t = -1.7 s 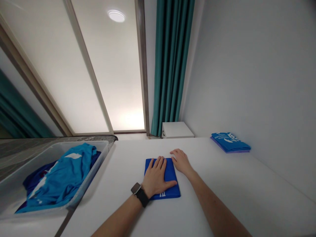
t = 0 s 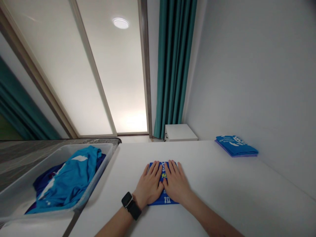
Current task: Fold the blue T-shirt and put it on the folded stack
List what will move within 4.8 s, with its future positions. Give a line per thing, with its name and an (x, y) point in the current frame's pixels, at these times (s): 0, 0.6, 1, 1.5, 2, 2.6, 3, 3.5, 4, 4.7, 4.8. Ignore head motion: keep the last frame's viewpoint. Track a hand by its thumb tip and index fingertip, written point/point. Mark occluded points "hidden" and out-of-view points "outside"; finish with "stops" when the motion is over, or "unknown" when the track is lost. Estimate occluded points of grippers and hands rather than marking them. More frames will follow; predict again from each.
royal blue T-shirt with white and yellow lettering: (163, 182) (164, 181) (166, 181) (166, 182) (166, 182) (166, 183) (166, 182) (174, 175) (183, 168) (204, 168) (210, 169)
left hand: (162, 181)/(164, 167) (164, 190)/(162, 168) (146, 170)/(147, 160) (160, 201)/(160, 168) (160, 203)/(161, 169) (160, 204)/(160, 169) (160, 162)/(159, 154) (172, 157)/(167, 160) (179, 150)/(174, 151) (199, 148)/(195, 151) (205, 149)/(200, 151)
right hand: (163, 179)/(164, 165) (166, 176)/(167, 163) (178, 161)/(176, 163) (171, 162)/(173, 165) (166, 161)/(168, 163) (162, 170)/(166, 168) (165, 169)/(165, 166) (175, 161)/(176, 158) (188, 153)/(184, 154) (213, 148)/(208, 151) (218, 149)/(213, 151)

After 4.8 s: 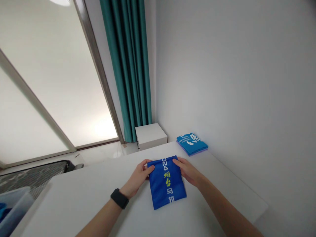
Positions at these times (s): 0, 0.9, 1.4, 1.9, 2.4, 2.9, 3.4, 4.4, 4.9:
royal blue T-shirt with white and yellow lettering: (167, 182) (204, 153) (191, 145) (190, 145) (191, 145) (192, 144) (191, 140) stops
left hand: (157, 165)/(155, 166) (197, 140)/(196, 141) (185, 134)/(184, 136) (184, 135)/(183, 138) (183, 135)/(183, 137) (186, 135)/(184, 135) (185, 131)/(183, 131) (181, 136)/(177, 132) (192, 150)/(190, 146)
right hand: (171, 160)/(168, 161) (207, 136)/(205, 140) (193, 130)/(193, 133) (203, 143)/(203, 140) (200, 147)/(199, 147) (201, 145)/(201, 143) (199, 140)/(200, 139) (201, 147)/(200, 147) (204, 149)/(202, 145)

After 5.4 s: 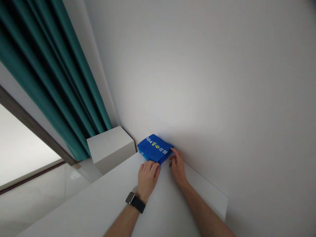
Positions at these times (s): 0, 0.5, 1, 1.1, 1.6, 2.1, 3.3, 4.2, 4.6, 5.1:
left hand: (158, 167)/(159, 166) (158, 166)/(158, 167) (158, 166)/(158, 167) (158, 166)/(158, 167) (157, 166)/(158, 168) (156, 168)/(160, 159) (157, 160)/(159, 155) (141, 146)/(148, 140) (135, 147)/(140, 139) (166, 151)/(164, 141)
right hand: (172, 158)/(171, 148) (168, 162)/(162, 156) (164, 159)/(159, 155) (164, 158)/(160, 155) (165, 158)/(161, 156) (165, 161)/(161, 156) (161, 159)/(158, 154) (160, 161)/(157, 160) (169, 157)/(164, 155) (175, 155)/(172, 146)

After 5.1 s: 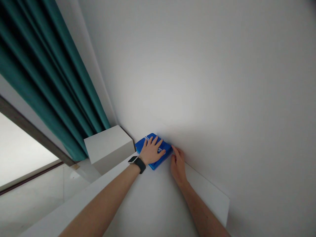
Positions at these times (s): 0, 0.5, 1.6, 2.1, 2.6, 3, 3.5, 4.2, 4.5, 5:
left hand: (165, 151)/(163, 140) (158, 144)/(156, 137) (159, 156)/(159, 145) (140, 162)/(138, 150) (144, 165)/(144, 152) (151, 176)/(155, 162) (149, 176)/(155, 163) (150, 176)/(153, 161) (147, 172)/(149, 158) (144, 164)/(141, 151)
right hand: (174, 155)/(172, 145) (169, 160)/(166, 147) (169, 159)/(166, 147) (171, 156)/(169, 146) (160, 146)/(156, 139) (147, 145)/(143, 140) (146, 146)/(146, 138) (149, 146)/(149, 138) (152, 154)/(156, 143) (155, 157)/(159, 147)

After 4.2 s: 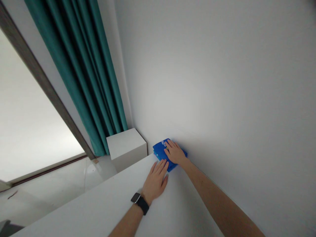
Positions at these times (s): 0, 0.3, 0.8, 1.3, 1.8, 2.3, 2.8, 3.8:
left hand: (166, 177)/(170, 163) (164, 172)/(166, 160) (161, 165)/(159, 153) (171, 163)/(162, 146) (169, 174)/(162, 152) (158, 182)/(160, 174) (142, 199)/(144, 198) outside
right hand: (165, 149)/(165, 142) (169, 157)/(173, 148) (171, 160)/(175, 151) (178, 159)/(179, 152) (182, 160)/(182, 152) (171, 180)/(165, 170) (158, 196)/(151, 191) outside

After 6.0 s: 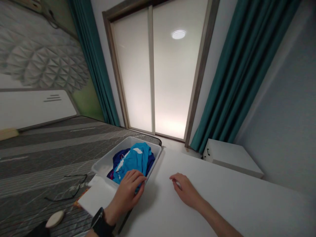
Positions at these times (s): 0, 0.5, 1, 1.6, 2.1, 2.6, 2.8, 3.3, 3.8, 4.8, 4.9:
turquoise T-shirt with white print: (134, 161) (135, 167) (135, 167) (133, 167) (140, 169) (175, 176) (197, 185) (202, 197) (203, 199) (208, 194) (209, 194)
left hand: (143, 182)/(148, 181) (118, 178)/(122, 176) (119, 177)/(122, 167) (126, 161)/(132, 160) (137, 162)/(139, 151) (187, 184)/(187, 174) (210, 190)/(209, 191) (214, 199)/(213, 201) (202, 190)/(204, 183) (207, 196)/(212, 195) (209, 196)/(212, 194)
right hand: (176, 182)/(170, 180) (134, 172)/(133, 165) (135, 164)/(136, 162) (138, 158)/(138, 162) (147, 158)/(140, 151) (188, 152)/(185, 140) (211, 161)/(208, 151) (224, 192)/(215, 181) (230, 195)/(219, 187) (215, 211)/(208, 196) (221, 207)/(213, 200)

